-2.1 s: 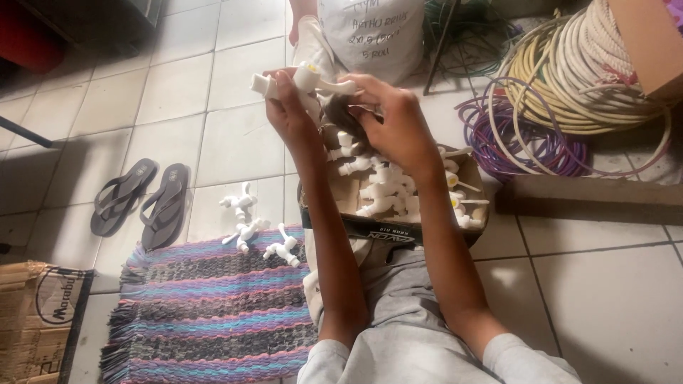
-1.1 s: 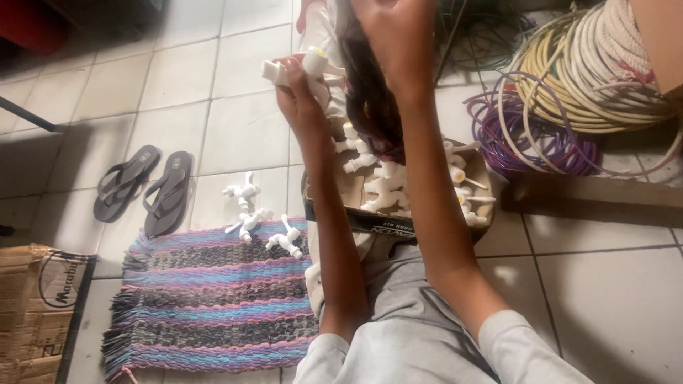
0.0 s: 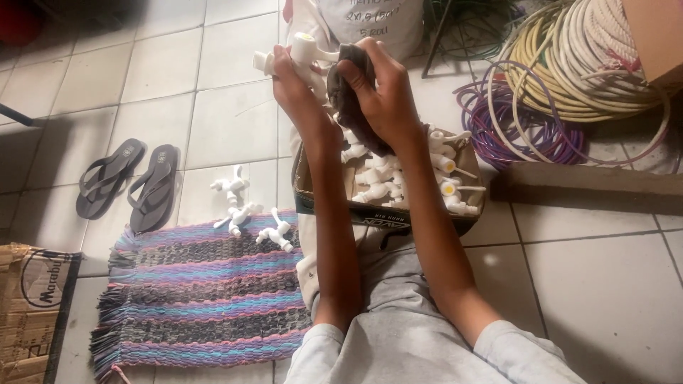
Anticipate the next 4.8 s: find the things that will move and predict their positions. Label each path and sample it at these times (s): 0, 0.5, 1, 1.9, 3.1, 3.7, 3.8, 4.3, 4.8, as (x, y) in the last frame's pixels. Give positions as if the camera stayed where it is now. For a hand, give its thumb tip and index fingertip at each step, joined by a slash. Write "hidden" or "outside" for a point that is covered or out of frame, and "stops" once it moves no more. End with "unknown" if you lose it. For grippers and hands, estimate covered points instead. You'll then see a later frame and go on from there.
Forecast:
white plastic double faucet: (299, 60) (305, 57) (311, 57) (315, 55) (294, 58) (292, 66) (293, 66) (312, 65) (342, 33)
brown and maroon rag: (350, 96) (357, 103) (358, 104) (366, 107) (358, 97) (364, 94) (363, 94) (376, 94) (399, 91)
left hand: (278, 49)/(306, 64) (287, 46)/(308, 46) (294, 42)/(317, 62) (301, 46)/(303, 33) (269, 47)/(270, 37) (264, 59)/(259, 51) (265, 62)/(260, 54) (289, 66)/(266, 59) (332, 61)/(307, 21)
right hand: (341, 66)/(350, 69) (345, 59)/(355, 78) (335, 70)/(350, 86) (346, 50)/(358, 73) (340, 84)/(341, 39) (352, 52)/(345, 63) (351, 52)/(342, 61) (362, 40)/(363, 70) (412, 19)/(397, 41)

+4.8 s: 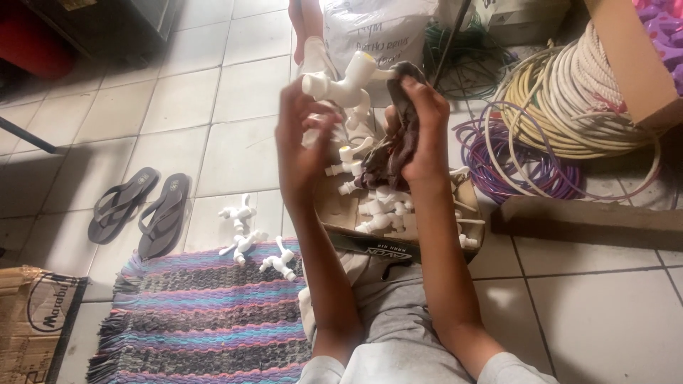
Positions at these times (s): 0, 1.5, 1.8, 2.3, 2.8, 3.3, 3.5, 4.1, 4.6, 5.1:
white plastic double faucet: (346, 89) (347, 102) (337, 109) (305, 107) (304, 95) (329, 102) (326, 96) (359, 85) (364, 82) (344, 87)
brown and maroon rag: (395, 137) (399, 125) (392, 123) (375, 131) (376, 132) (380, 137) (380, 145) (395, 146) (400, 150) (384, 154)
cardboard shoebox of faucets: (388, 211) (388, 211) (388, 211) (388, 211) (388, 211) (388, 211) (388, 211) (389, 211) (361, 225) (368, 222)
left hand: (337, 111)/(316, 79) (346, 114)/(333, 68) (340, 125)/(328, 94) (288, 104)/(307, 110) (299, 89)/(313, 92) (331, 109)/(347, 113) (334, 97)/(356, 107) (323, 158)/(309, 142) (271, 233)/(281, 201) (300, 172)/(285, 130)
right hand: (405, 79)/(393, 95) (397, 72)/(392, 91) (380, 87)/(377, 104) (364, 103)/(366, 125) (366, 101)/(371, 124) (374, 106)/(361, 112) (364, 107)/(365, 117) (390, 99)/(393, 111) (408, 86)/(410, 97) (387, 92)/(388, 104)

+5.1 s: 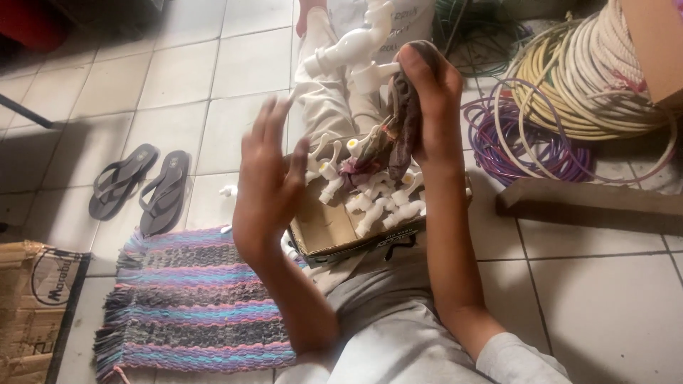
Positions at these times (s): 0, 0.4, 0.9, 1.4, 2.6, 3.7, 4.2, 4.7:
white plastic double faucet: (354, 50) (338, 72) (315, 66) (363, 94) (371, 65) (370, 101) (370, 118) (364, 122)
brown and maroon rag: (396, 126) (388, 126) (421, 107) (401, 135) (407, 118) (402, 132) (399, 144) (399, 159)
left hand: (306, 145)/(290, 100) (331, 89)/(324, 66) (302, 78)/(296, 66) (342, 95)/(350, 84) (408, 123)/(320, 39) (378, 124)/(367, 67) (391, 127)/(374, 96) (375, 109)/(335, 57)
right hand: (403, 55)/(402, 71) (377, 89)/(380, 79) (469, 43)/(435, 31) (411, 56)/(411, 59) (413, 68)/(410, 74) (412, 63)/(407, 84) (393, 72)/(391, 101) (382, 91)/(396, 118)

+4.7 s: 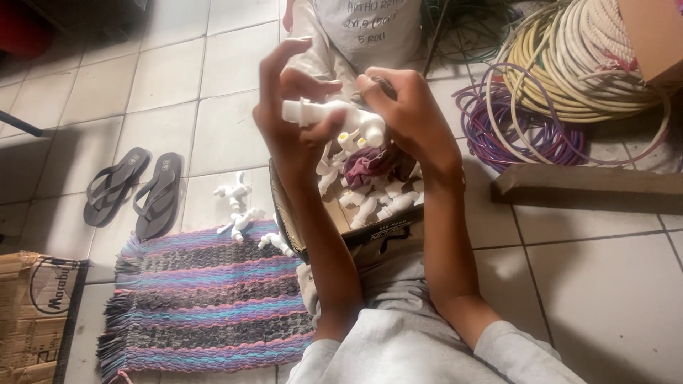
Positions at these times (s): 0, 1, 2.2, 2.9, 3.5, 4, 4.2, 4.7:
white plastic double faucet: (339, 115) (329, 95) (331, 127) (321, 125) (321, 136) (322, 138) (308, 135) (313, 114)
brown and maroon rag: (379, 151) (374, 147) (367, 151) (387, 94) (365, 97) (354, 124) (351, 137) (356, 137)
left hand: (347, 101)/(304, 49) (285, 65)/(314, 71) (313, 76)/(330, 104) (297, 73)/(310, 116) (300, 80)/(319, 115) (297, 90)/(321, 114) (267, 86)/(298, 115) (278, 77)/(301, 103)
right hand: (357, 82)/(373, 109) (349, 109)/(352, 123) (352, 89)/(336, 101) (415, 59)/(440, 43) (383, 73)/(389, 72) (351, 73)/(337, 76) (358, 85)/(329, 96) (312, 123)/(325, 64)

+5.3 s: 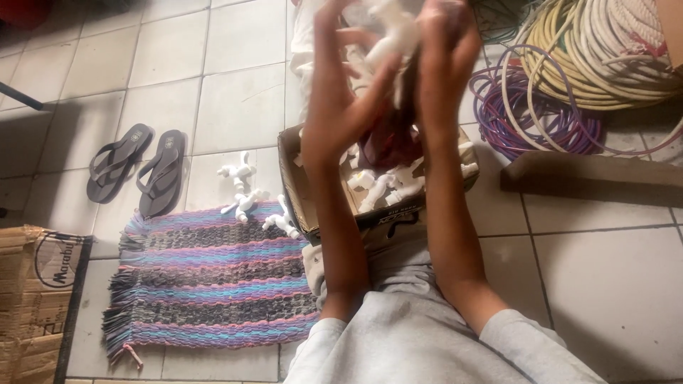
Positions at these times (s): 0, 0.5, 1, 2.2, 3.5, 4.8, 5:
white plastic double faucet: (392, 43) (425, 43) (431, 57) (423, 101) (416, 115) (397, 118) (399, 114)
brown and maroon rag: (397, 112) (418, 119) (432, 114) (444, 75) (430, 86) (446, 94) (443, 86)
left hand: (402, 60)/outside (427, 72)/(434, 22) (413, 52)/(415, 37) (415, 61)/(434, 46) (421, 72)/(419, 25) (403, 81)/(420, 60) (405, 55)/(430, 44)
right hand: (429, 11)/(422, 17) (451, 20)/(445, 26) (450, 23)/(466, 48) outside/(439, 1) (471, 10)/outside (445, 25)/(439, 44) (457, 14)/(450, 30)

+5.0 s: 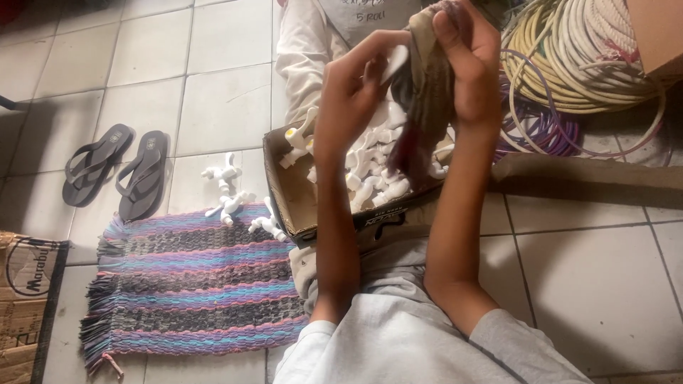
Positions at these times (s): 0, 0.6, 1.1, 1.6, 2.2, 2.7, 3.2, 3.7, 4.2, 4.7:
white plastic double faucet: (382, 115) (382, 118) (376, 118) (323, 133) (323, 133) (323, 133) (323, 133) (323, 133) (358, 153) (357, 172)
brown and maroon rag: (425, 87) (421, 92) (407, 89) (406, 91) (391, 161) stops
small white plastic faucet cap: hidden hidden hidden (339, 44) (352, 40) (360, 25) (346, 35) (353, 42) (386, 24) (385, 30)
left hand: (387, 56)/(412, 45) (382, 73)/(400, 51) (400, 54)/(396, 40) (332, 51)/(331, 48) (357, 60)/(346, 53) (296, 44)/(310, 35) (305, 55)/(319, 60) (330, 58)/(327, 44) (372, 136)/(368, 141) (385, 163)/(358, 167)
right hand: (437, 16)/(432, 32) (420, 18)/(428, 48) (416, 5)/(402, 36) outside/(418, 17) (359, 38)/(348, 24) (370, 37)/(373, 28) (354, 44)/(353, 26) (366, 38)/(355, 25) (403, 24)/(393, 29) (402, 26)/(393, 30)

